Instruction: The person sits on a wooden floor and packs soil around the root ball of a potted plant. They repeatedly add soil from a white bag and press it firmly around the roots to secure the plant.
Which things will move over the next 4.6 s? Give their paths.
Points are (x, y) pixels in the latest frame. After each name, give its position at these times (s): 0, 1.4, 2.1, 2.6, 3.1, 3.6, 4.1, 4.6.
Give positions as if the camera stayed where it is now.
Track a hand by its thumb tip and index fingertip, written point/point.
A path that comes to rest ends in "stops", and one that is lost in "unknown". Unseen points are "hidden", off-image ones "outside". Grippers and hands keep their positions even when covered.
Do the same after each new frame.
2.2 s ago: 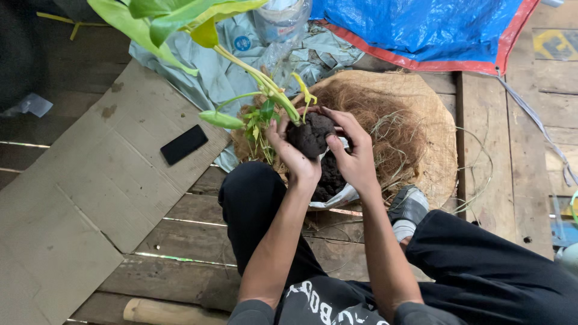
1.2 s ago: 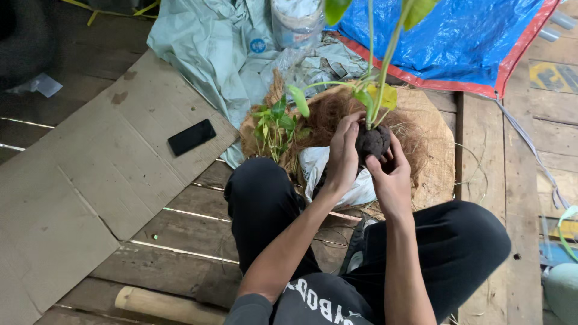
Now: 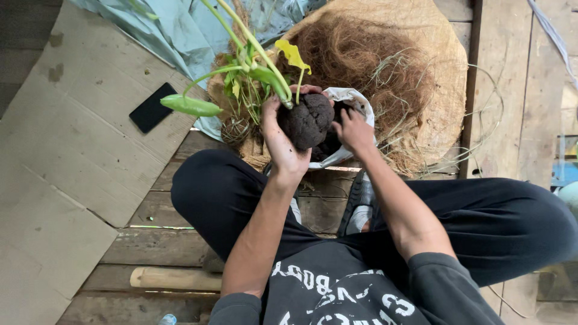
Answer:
leafy plant with soil root ball: (306, 118) (310, 117) (325, 125) (325, 129) (337, 135) (346, 138) (349, 139) (343, 135)
small clump of dark soil: hidden (353, 111) (395, 74) (383, 98) (381, 94) (385, 89) (381, 93) (372, 99)
left hand: (277, 96)/(302, 90) (283, 92)/(311, 89) (297, 96)/(328, 94) (296, 100)/(324, 99) (312, 102)/(347, 91) (325, 106)/(357, 95) (330, 103)/(359, 96) (321, 101)/(353, 99)
right hand: (323, 114)/(338, 93) (344, 98)/(337, 93) (409, 62)/(390, 62) (389, 108)/(377, 83) (382, 115)/(381, 78) (389, 110)/(387, 58) (384, 114)/(379, 69) (388, 112)/(384, 77)

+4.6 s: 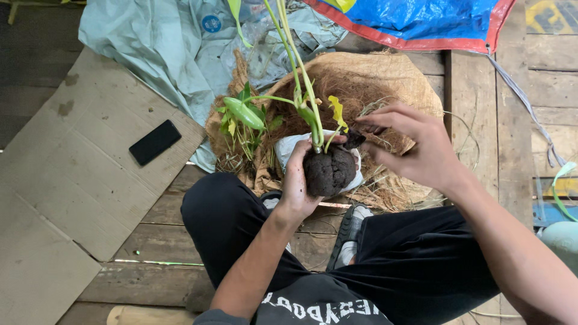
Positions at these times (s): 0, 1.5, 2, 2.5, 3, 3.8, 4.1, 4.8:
right hand: (367, 150)/(362, 120) (372, 139)/(377, 126) (390, 118)/(392, 110) (410, 100)/(419, 85) (412, 98)/(411, 67) (404, 100)/(405, 83) (387, 113)/(384, 94) (368, 132)/(368, 125)

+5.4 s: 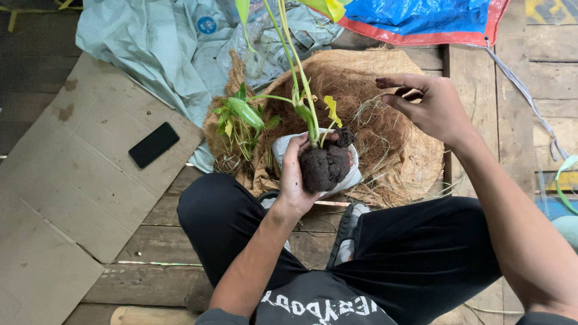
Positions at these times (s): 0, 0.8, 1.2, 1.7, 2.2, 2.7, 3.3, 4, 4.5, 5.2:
leafy plant with soil root ball: (324, 166) (325, 166) (324, 166) (325, 167) (325, 167) (327, 168) (319, 161) (315, 161) (314, 161) (317, 153)
small clump of dark soil: (344, 137) (343, 138) (344, 137) (344, 138) (344, 138) (349, 138) (359, 112) (360, 132) (365, 123) (368, 110)
left hand: (306, 133)/(336, 138) (305, 133)/(336, 139) (306, 133)/(335, 138) (305, 133)/(333, 136) (306, 133)/(334, 137) (307, 132)/(333, 136) (297, 129)/(329, 130) (291, 129)/(323, 127) (291, 130)/(325, 126) (289, 119)/(320, 124)
right hand: (385, 102)/(384, 86) (396, 87)/(399, 74) (394, 92)/(395, 74) (394, 88)/(398, 74) (396, 85)/(397, 63) (349, 145)/(343, 134) (367, 112)/(355, 101) (361, 134)/(355, 126) (370, 117)/(359, 115) (368, 114)/(359, 98)

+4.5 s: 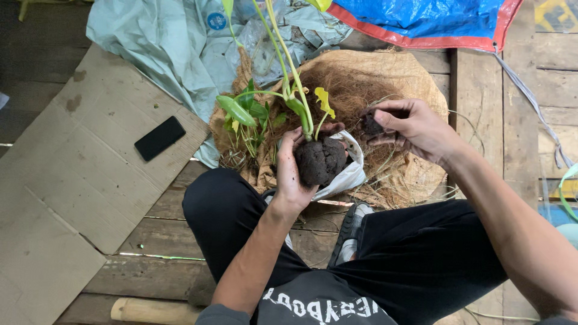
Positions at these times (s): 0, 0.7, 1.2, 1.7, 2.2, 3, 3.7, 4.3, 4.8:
leafy plant with soil root ball: (320, 159) (323, 151) (302, 115) (304, 128) (300, 132) (307, 140) (328, 142) (350, 123) (340, 113)
small clump of dark soil: (372, 123) (376, 110) (359, 92) (323, 127) hidden hidden hidden hidden hidden
left hand: (298, 127)/(332, 124) (297, 116)/(327, 122) (268, 97)/(295, 84) (275, 115)/(296, 102) (269, 119)/(292, 109) (278, 126)/(304, 116) (298, 119)/(328, 118) (320, 97)/(348, 96) (313, 85)/(340, 84)
right hand: (377, 116)/(367, 114) (376, 113)/(367, 97) (368, 104)/(361, 73) (322, 147)/(332, 119) (326, 148)/(327, 122) (339, 169)/(325, 141) (353, 165)/(349, 147) (366, 156)/(374, 134) (364, 138)/(371, 116)

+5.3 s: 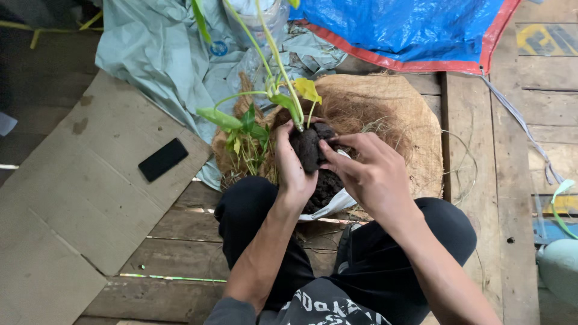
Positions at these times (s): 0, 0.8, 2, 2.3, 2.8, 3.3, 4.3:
leafy plant with soil root ball: (312, 145) (333, 154) (332, 158) (333, 158) (335, 160) (335, 160) (354, 163)
left hand: (289, 124)/(312, 122) (306, 129)/(332, 128) (304, 132)/(331, 132) (306, 133)/(332, 133) (308, 132)/(334, 135) (308, 133)/(336, 136) (320, 137)/(323, 108)
right hand: (328, 170)/(319, 147) (357, 177)/(361, 129) (346, 185)/(362, 117) (336, 184)/(362, 117) (342, 175)/(362, 115) (350, 165)/(357, 118) (340, 156)/(339, 137)

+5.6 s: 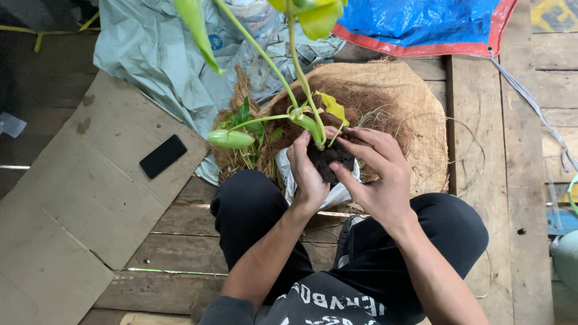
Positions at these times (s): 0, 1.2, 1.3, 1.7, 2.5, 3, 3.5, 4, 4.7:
leafy plant with soil root ball: (330, 158) (321, 157) (321, 156) (322, 159) (331, 161) (335, 163) (320, 153) (339, 138) (326, 153)
left hand: (303, 134)/(328, 139) (296, 135)/(321, 140) (294, 135)/(320, 140) (293, 137)/(326, 138) (300, 138)/(330, 138) (305, 137)/(337, 139) (285, 136)/(315, 126) (314, 150)/(304, 112) (301, 125)/(326, 113)
right hand: (335, 167)/(344, 142) (322, 179)/(327, 156) (323, 178)/(325, 153) (319, 181)/(322, 156) (333, 183)/(349, 125) (342, 177)/(353, 123) (331, 179)/(346, 126) (336, 164)/(349, 119) (327, 181)/(337, 125)

